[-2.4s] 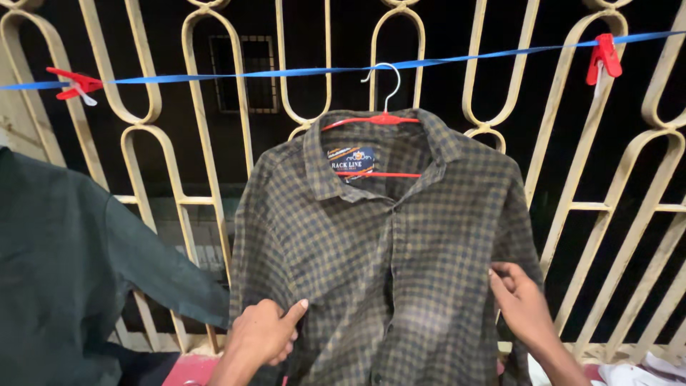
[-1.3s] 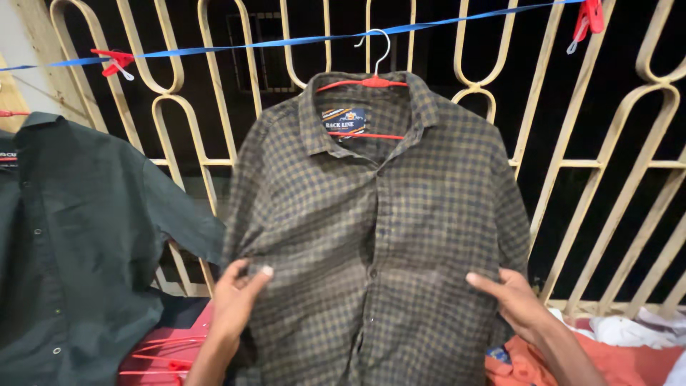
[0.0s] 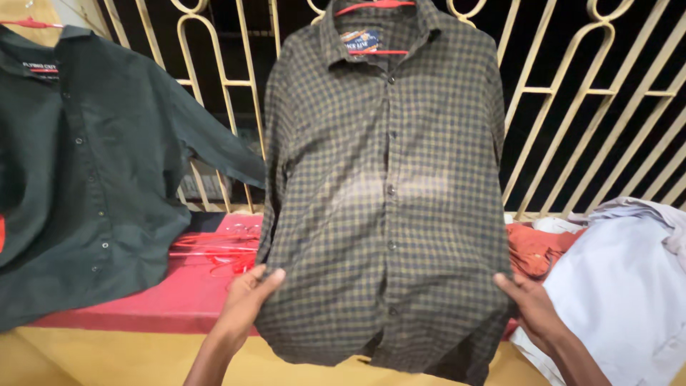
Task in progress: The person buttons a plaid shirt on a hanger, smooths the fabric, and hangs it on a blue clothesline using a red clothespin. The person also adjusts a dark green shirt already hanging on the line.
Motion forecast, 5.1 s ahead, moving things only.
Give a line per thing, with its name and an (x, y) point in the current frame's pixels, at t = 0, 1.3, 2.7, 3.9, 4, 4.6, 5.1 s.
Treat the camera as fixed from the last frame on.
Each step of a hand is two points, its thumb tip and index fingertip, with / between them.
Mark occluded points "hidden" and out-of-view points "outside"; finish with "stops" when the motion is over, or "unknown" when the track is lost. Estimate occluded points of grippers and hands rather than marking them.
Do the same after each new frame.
olive plaid shirt on a red hanger: (389, 195) (361, 203) (382, 200) stops
empty red hanger: (214, 249) (214, 249) (214, 249) (214, 249) (214, 249) (213, 263) (131, 279)
left hand: (281, 279)/(287, 275) (236, 357)/(240, 353) (320, 304)/(309, 271) (257, 255)/(246, 247) (239, 266)/(230, 265) (169, 264)/(177, 273) (41, 287)/(56, 286)
right hand: (500, 281)/(488, 278) (486, 342)/(488, 335) (446, 311)/(453, 278) (498, 256)/(506, 255) (491, 249)/(497, 248) (444, 235)/(446, 230) (371, 231)/(373, 225)

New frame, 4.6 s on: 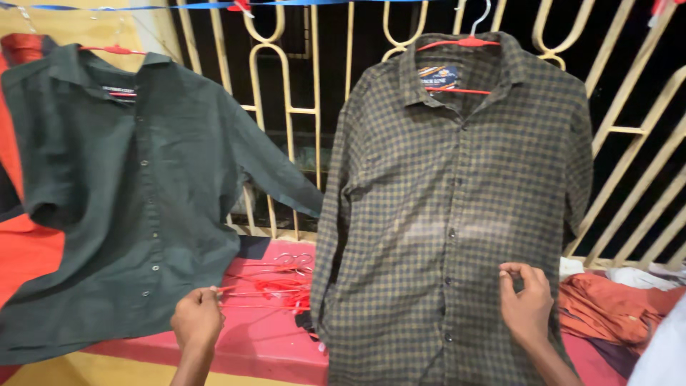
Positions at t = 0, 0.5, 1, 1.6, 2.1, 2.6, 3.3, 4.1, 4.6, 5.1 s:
empty red hanger: (263, 292) (208, 300) (133, 312) (210, 265) (354, 232) (407, 193) (283, 255) (240, 301) hidden hidden
left hand: (212, 287)/(218, 295) (92, 310)/(105, 308) outside (21, 281)/(44, 276) (220, 220)/(234, 218) (294, 182)/(303, 180) (193, 261)/(183, 252) (165, 287)/(149, 281) (267, 169)/(251, 147) (416, 98)/(410, 64)
right hand: (505, 272)/(507, 267) (429, 265)/(430, 259) (374, 273)/(373, 267) (324, 264)/(319, 249) (455, 234)/(444, 218) (507, 196)/(490, 179) (330, 243)/(327, 240) (294, 271)/(292, 269) (334, 169)/(327, 150) (484, 98)/(484, 79)

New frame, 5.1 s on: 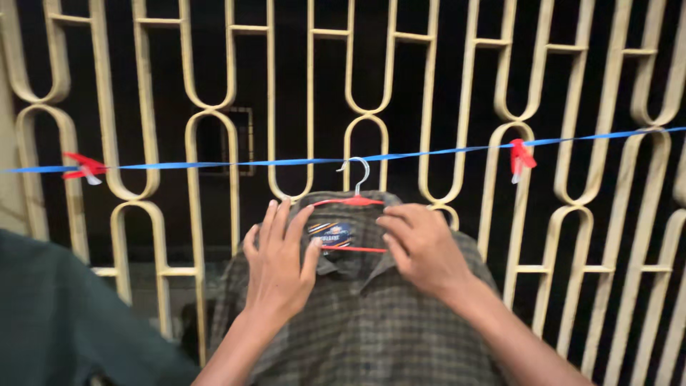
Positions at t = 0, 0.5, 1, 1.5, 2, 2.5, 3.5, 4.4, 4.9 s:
red clothespin: (520, 158) (520, 158) (510, 136) (473, 148) (479, 143) (439, 142) (425, 137) (303, 197) (194, 269)
left hand: (316, 242)/(306, 207) (411, 203)/(407, 167) (331, 184)/(326, 154) (287, 186)/(286, 169) (422, 166)/(427, 138) (438, 159)/(435, 135) (384, 138)/(394, 131) (336, 213)/(334, 196) (214, 273)/(213, 250)
right hand: (389, 239)/(384, 220) (497, 185)/(514, 140) (482, 165)/(480, 134) (491, 155)/(489, 148) (499, 140)/(495, 132) (453, 141)/(446, 135) (445, 142)/(448, 125) (345, 198)/(341, 168) (244, 277)/(246, 238)

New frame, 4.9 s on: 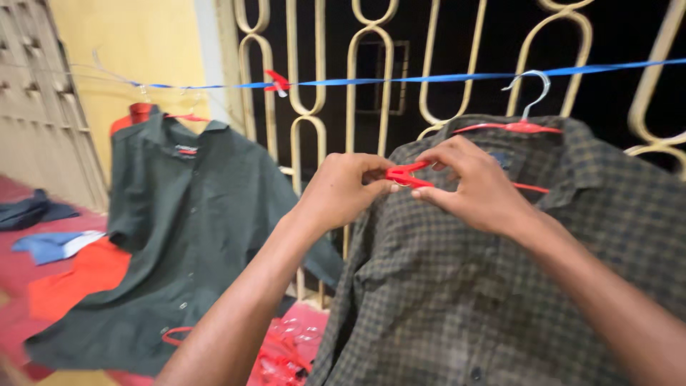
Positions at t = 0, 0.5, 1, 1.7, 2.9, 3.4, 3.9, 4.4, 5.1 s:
olive plaid shirt on a red hanger: (493, 311) (493, 311) (493, 311) (493, 311) (493, 311) (493, 311) (484, 346) (478, 350) (494, 363)
red clothespin: (407, 175) (287, 250) (260, 338) (295, 370) hidden hidden hidden hidden hidden
left hand: (394, 188)/(393, 169) (269, 254)/(271, 240) (234, 341)/(238, 327) (270, 370)/(270, 369) (313, 258)/(317, 222) (417, 177)/(407, 135) (438, 187)/(410, 153) (421, 214)/(394, 203) (409, 278)/(405, 276)
right hand: (416, 197)/(421, 162) (298, 276)/(300, 243) (264, 358)/(270, 328) outside/(302, 357) (350, 279)/(342, 249) (520, 179)/(518, 152) (647, 213)/(655, 184) (658, 257)/(650, 237) (665, 355)/(659, 332)

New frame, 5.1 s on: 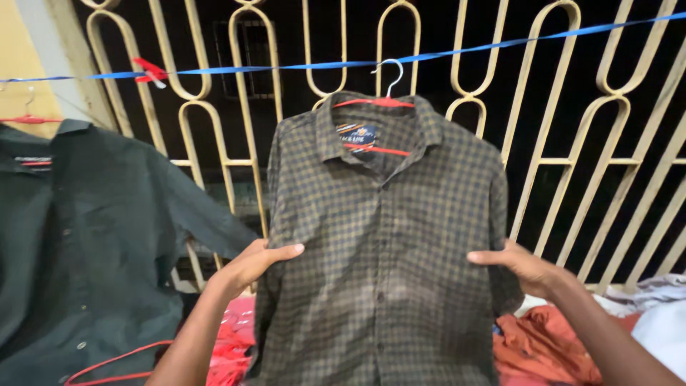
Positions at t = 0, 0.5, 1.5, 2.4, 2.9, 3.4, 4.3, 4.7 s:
olive plaid shirt on a red hanger: (381, 298) (393, 310) (382, 329) (391, 345) (380, 336) (380, 336) (380, 336) (369, 213)
left hand: (299, 249)/(299, 249) (285, 295)/(299, 286) outside outside outside (270, 348)/(273, 345) (267, 201)/(272, 192) (268, 193)/(259, 179)
right hand: (471, 257)/(473, 243) (505, 293)/(490, 275) outside/(512, 380) outside outside (467, 325)/(466, 326) (427, 130)/(427, 117) (404, 116)/(411, 96)

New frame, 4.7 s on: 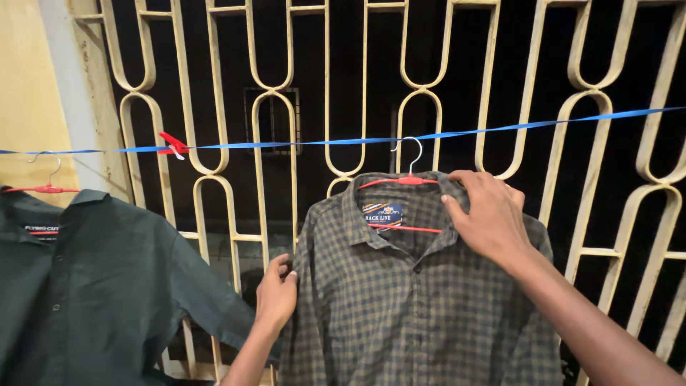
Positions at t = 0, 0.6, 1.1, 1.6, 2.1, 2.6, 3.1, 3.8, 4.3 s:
olive plaid shirt on a red hanger: (418, 322) (414, 316) (417, 298) (407, 295) stops
red clothespin: (174, 146) (174, 146) (174, 146) (240, 157) (244, 165) (260, 210) (259, 335) outside outside
left hand: (293, 273)/(284, 256) (294, 267)/(298, 263) (227, 206)/(228, 208) (232, 156)/(248, 174) (243, 167)/(252, 180) (261, 213)/(269, 224) (259, 329)/(266, 327) outside outside
right hand: (447, 200)/(454, 179) (441, 194)/(448, 173) (439, 190)/(447, 173) (380, 182)/(379, 166) (353, 194)/(352, 168) (345, 225)/(343, 199) (275, 345)/(268, 321) outside outside

